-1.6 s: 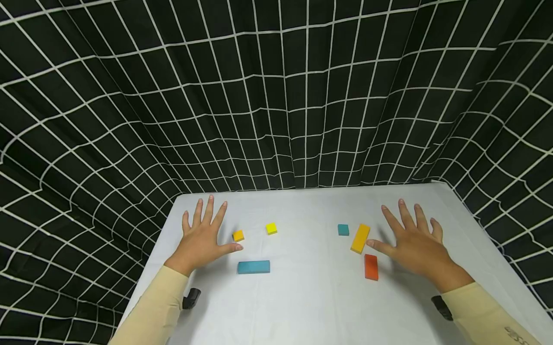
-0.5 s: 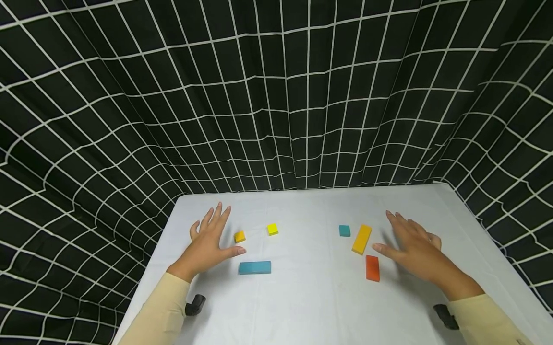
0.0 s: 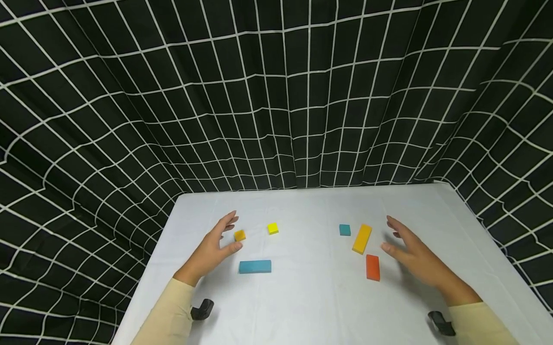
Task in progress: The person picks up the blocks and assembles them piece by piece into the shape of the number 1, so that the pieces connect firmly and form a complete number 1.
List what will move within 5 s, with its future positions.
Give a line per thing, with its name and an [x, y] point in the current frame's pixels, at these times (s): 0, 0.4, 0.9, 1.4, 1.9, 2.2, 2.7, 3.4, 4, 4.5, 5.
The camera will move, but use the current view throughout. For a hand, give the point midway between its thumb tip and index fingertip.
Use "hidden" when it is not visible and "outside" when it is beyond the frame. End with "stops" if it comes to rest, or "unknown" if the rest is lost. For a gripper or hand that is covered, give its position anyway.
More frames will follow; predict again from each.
long blue block: [255, 266] [255, 266] [255, 266] [255, 266] [255, 266] [255, 266] [256, 266] [256, 266] [259, 265] [267, 269] [274, 272]
left hand: [244, 227] [245, 232] [243, 244] [251, 254] [254, 261] [255, 263] [253, 266] [254, 267] [257, 267] [265, 270] [271, 272]
right hand: [389, 229] [390, 236] [389, 243] [380, 258] [379, 264] stops

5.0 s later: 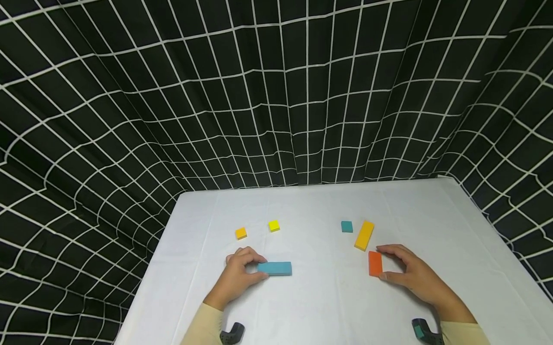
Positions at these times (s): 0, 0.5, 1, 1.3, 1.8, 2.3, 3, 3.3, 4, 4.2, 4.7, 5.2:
long blue block: [275, 269] [282, 271] [289, 275] [296, 278] [307, 287] stops
left hand: [273, 269] [280, 271] [287, 274] [294, 279] [304, 287] [304, 290] stops

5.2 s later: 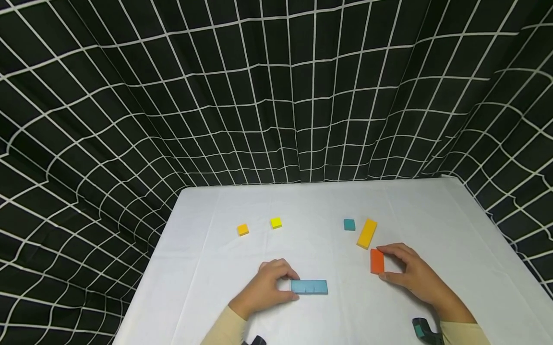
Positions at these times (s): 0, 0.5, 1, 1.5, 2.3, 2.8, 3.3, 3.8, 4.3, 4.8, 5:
red rectangular block: [378, 262] [375, 262] [371, 263] [368, 262] [360, 261] [355, 261] [350, 262] [344, 262] [337, 263] [332, 263] [330, 262]
right hand: [383, 264] [381, 264] [376, 265] [374, 264] [367, 263] [362, 262] [356, 262] [351, 263] [343, 264] [338, 263] [337, 262]

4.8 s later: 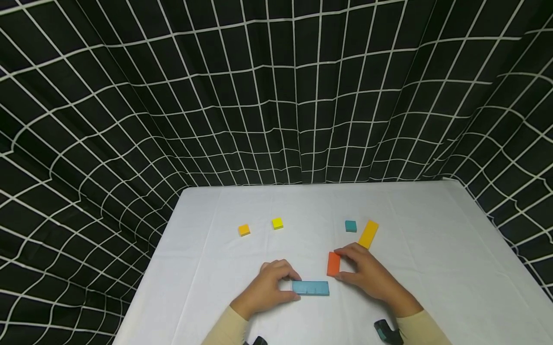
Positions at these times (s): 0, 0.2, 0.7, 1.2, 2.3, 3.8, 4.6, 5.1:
red rectangular block: [334, 265] [332, 264] [329, 264] [322, 264] [313, 267] [308, 269] stops
right hand: [340, 264] [338, 264] [335, 263] [328, 263] [318, 266] stops

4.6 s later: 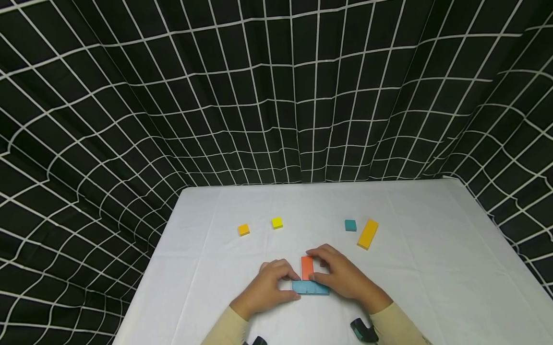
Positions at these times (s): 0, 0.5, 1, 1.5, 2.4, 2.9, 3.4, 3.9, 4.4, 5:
right hand: [312, 265] [313, 264] [315, 261] [319, 254] [333, 243] [345, 235] [357, 230] [369, 225] [376, 224] [376, 229]

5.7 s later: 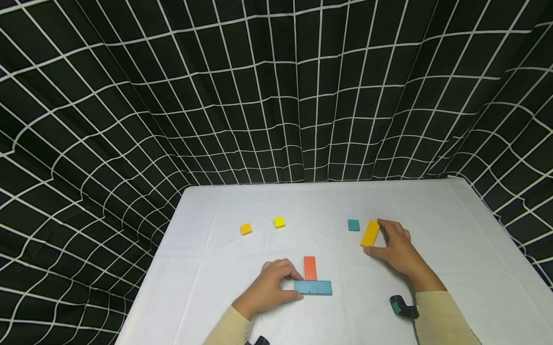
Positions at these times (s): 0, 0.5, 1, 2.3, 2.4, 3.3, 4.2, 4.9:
long orange-yellow block: [371, 234] [370, 234] [371, 235] [370, 231] [370, 231] [360, 231] [343, 235] [333, 233]
right hand: [377, 236] [376, 236] [376, 237] [377, 232] [377, 232] [368, 231] [351, 235] [340, 234]

